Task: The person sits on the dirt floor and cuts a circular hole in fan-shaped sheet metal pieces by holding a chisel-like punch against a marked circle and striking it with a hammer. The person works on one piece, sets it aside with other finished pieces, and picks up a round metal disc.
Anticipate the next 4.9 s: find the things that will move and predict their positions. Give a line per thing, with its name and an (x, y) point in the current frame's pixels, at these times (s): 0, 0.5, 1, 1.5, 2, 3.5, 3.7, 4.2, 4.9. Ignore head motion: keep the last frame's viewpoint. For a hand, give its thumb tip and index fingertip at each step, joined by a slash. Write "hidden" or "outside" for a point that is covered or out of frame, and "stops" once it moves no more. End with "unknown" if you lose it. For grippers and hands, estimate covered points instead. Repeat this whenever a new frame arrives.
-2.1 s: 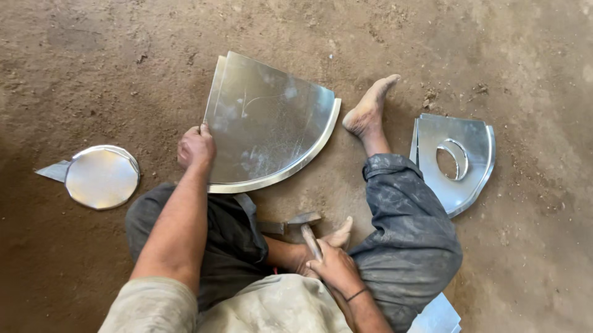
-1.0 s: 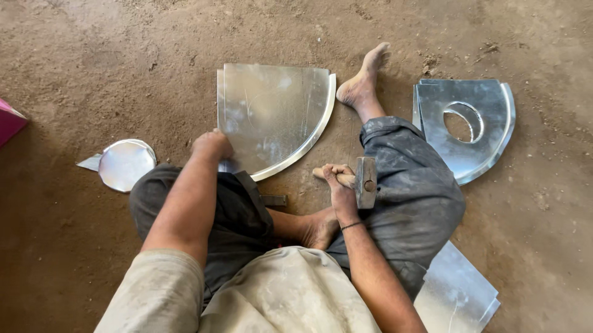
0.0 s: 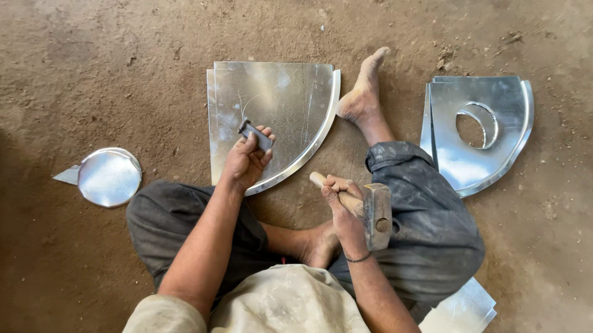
wooden-handled hammer: (357, 205) (350, 193) (335, 148) (335, 145) (402, 40) (404, 26) (331, 89) (337, 90) (337, 82)
short steel chisel: (256, 136) (272, 93) (275, 95) (277, 94) (280, 90) (285, 95) (286, 96) (288, 100) (288, 104)
left hand: (253, 131)/(262, 125) (280, 101)/(276, 91) (281, 106)/(278, 100) (284, 103)/(281, 101) (287, 104)/(282, 94) (290, 111)/(287, 100) (291, 111)/(286, 97) (292, 114)/(289, 100) (292, 115)/(292, 107)
right hand: (323, 189)/(327, 192) (318, 176)/(321, 181) (332, 157)/(329, 156) (331, 158)/(330, 157) (388, 68)/(364, 65) (403, 41)/(372, 65) (321, 108)/(325, 124) (325, 114)/(326, 119) (348, 110)/(341, 127)

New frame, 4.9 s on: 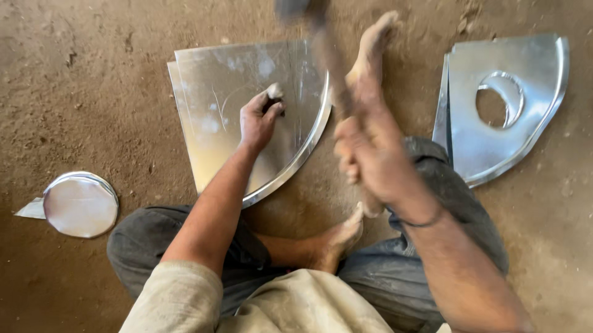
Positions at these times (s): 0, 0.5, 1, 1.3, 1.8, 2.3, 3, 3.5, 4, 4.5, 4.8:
wooden-handled hammer: (337, 83) (337, 92) (378, 98) (314, 151) (316, 157) (314, 161) (449, 140) (450, 151) (470, 152) (497, 172) (313, 179)
short steel chisel: (274, 97) (277, 100) (280, 102) (279, 103) (279, 103) (282, 111) (286, 117) (286, 121) (285, 124) (286, 129) (277, 130)
left hand: (281, 102)/(280, 92) (283, 108)/(282, 100) (285, 112)/(283, 103) (286, 113)/(287, 101) (286, 112)/(288, 103) (288, 121)/(288, 112) (284, 129)/(287, 116) (284, 131)/(288, 122) (281, 136)/(284, 128) stops
right hand: (353, 125)/(344, 141) (360, 141)/(345, 153) (386, 142)/(361, 149) (308, 163)/(312, 175) (310, 164)/(313, 179) (308, 176)/(310, 184) (413, 192)/(391, 185) (426, 206)/(389, 186) (420, 227)/(389, 203) (433, 239)/(401, 213) (304, 204)/(305, 210)

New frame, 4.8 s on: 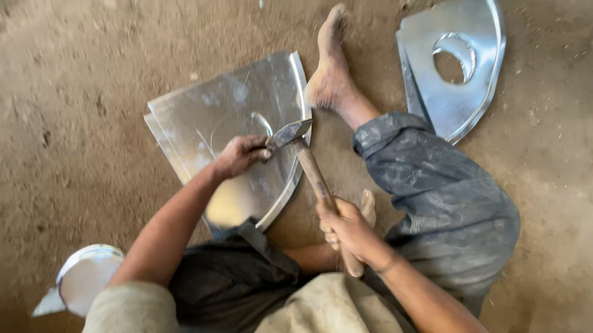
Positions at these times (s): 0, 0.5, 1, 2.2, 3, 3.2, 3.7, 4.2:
fan-shaped metal sheet with scribed circle: (236, 134) (236, 134) (236, 134) (210, 92) (234, 136) stops
wooden-handled hammer: (318, 182) (317, 189) (320, 195) (356, 224) (345, 220) (345, 218) (334, 183) (325, 190)
short steel chisel: (267, 147) (266, 149) (269, 154) (120, 153) (244, 203) (249, 175) (236, 114) (238, 114)
left hand: (269, 155)/(272, 143) (268, 154)/(273, 146) (266, 160)/(272, 149) (139, 127)/(129, 139) (254, 189)/(257, 197) (235, 173)/(240, 157) (227, 108)/(232, 101) (248, 113)/(242, 103)
right hand: (317, 208)/(319, 213) (319, 206)/(319, 217) (315, 224)/(318, 226) (322, 222)/(329, 219) (313, 221)/(320, 217) (311, 217)/(317, 213) (322, 205)/(330, 213) (321, 214)/(325, 209)

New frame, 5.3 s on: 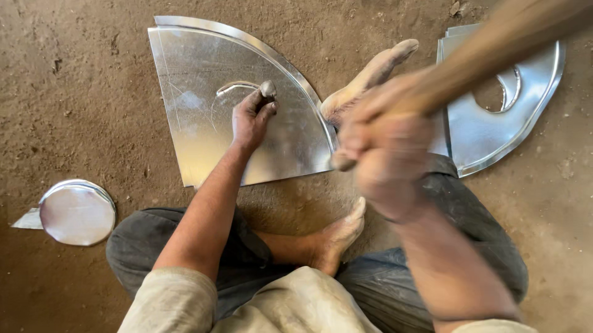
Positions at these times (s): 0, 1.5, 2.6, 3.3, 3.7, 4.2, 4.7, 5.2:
wooden-handled hammer: (468, 65) (405, 108) (308, 160) (455, 135) (329, 151) (363, 162) (367, 165) (310, 207)
short steel chisel: (267, 94) (277, 105) (275, 116) (279, 121) (274, 124) (275, 128) (275, 133) (257, 120)
left hand: (274, 108)/(271, 95) (278, 120)/(277, 108) (278, 124)/(283, 111) (276, 133)/(280, 123) (275, 133)/(281, 124) (272, 136)/(276, 127) (271, 141)/(279, 129) (256, 119)/(263, 108)
right hand: (388, 125)/(362, 118) (336, 160)/(334, 163) (303, 179)/(304, 189) (429, 180)/(393, 177) (337, 193)/(325, 196) (367, 199)/(350, 210) (361, 203)/(349, 218) (315, 246)/(323, 253)

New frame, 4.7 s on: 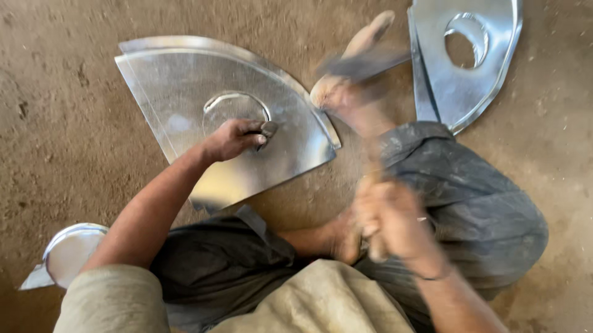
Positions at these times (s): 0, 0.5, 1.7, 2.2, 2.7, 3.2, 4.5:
fan-shaped metal sheet with scribed circle: (223, 116) (223, 116) (133, 31) (243, 115) stops
wooden-handled hammer: (372, 148) (316, 198) (305, 222) (377, 221) (371, 186) (360, 186) (323, 118)
short steel chisel: (266, 133) (246, 123) (86, 156) (275, 187) (248, 174) (249, 109) (263, 91)
left hand: (264, 142)/(269, 128) (246, 123)/(249, 110) (113, 124)/(68, 114) (283, 166)/(292, 175) (231, 166)/(255, 159) (236, 106)/(248, 95) (271, 99)/(262, 84)
right hand: (375, 186)/(364, 202) (330, 235)/(339, 239) (322, 243)/(328, 233) (374, 256)/(378, 243) (337, 183)/(342, 185) (321, 183)/(326, 185) (331, 121)/(328, 124)

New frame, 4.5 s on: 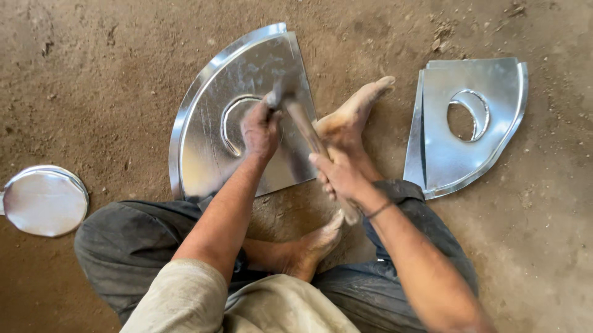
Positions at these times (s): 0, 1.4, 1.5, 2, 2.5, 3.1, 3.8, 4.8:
wooden-handled hammer: (313, 143) (477, 112) (315, 147) (316, 150) (319, 153) (328, 154) (365, 244) (322, 236)
short steel chisel: (271, 105) (278, 111) (276, 112) (280, 113) (279, 116) (280, 113) (275, 109) (249, 139)
left hand: (277, 114)/(272, 98) (281, 121)/(279, 105) (281, 120)/(280, 104) (283, 122)/(282, 104) (284, 125)/(283, 111) (284, 123)/(286, 109) (269, 101)/(279, 110) (253, 137)/(259, 128)
right hand: (319, 148)/(317, 150) (382, 163)/(368, 157) (322, 156)/(323, 162) (323, 162)/(325, 180) (328, 164)/(329, 171) (333, 175)/(329, 183) (311, 246)/(323, 253) (284, 216)/(288, 217)

